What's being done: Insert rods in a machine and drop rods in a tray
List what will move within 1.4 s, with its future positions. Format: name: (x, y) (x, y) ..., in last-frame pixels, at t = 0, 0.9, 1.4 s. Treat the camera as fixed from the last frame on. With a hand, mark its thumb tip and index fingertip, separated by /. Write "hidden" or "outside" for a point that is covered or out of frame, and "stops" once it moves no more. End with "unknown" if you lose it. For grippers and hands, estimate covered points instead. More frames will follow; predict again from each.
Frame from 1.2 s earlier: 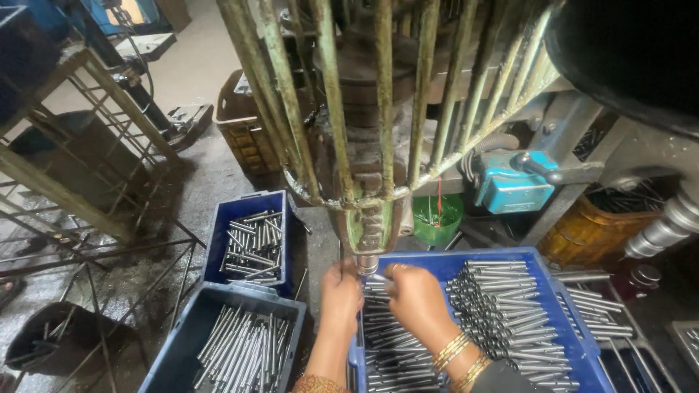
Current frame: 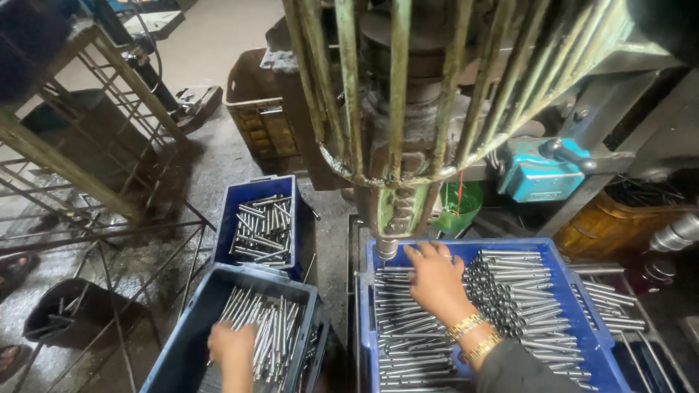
left hand: (260, 322)/(232, 321) (270, 336)/(261, 326) (275, 344)/(260, 323)
right hand: (416, 279)/(404, 249) (419, 280)/(425, 263) (419, 279)/(421, 261)

